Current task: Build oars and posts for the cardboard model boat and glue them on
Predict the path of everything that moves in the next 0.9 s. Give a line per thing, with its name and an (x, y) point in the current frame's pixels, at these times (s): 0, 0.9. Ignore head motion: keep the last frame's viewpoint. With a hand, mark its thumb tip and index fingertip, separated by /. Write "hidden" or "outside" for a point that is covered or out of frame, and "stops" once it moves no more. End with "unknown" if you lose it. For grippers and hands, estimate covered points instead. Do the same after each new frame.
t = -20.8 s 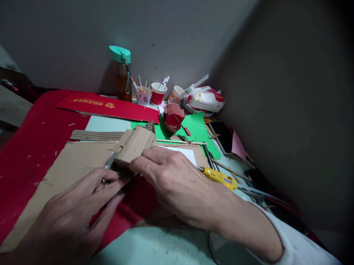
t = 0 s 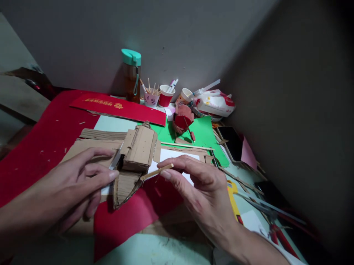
short wooden stick: (158, 172) (153, 185)
left hand: (118, 167)/(113, 155) (129, 181)/(123, 164)
right hand: (161, 171)/(158, 173) (159, 193)/(148, 183)

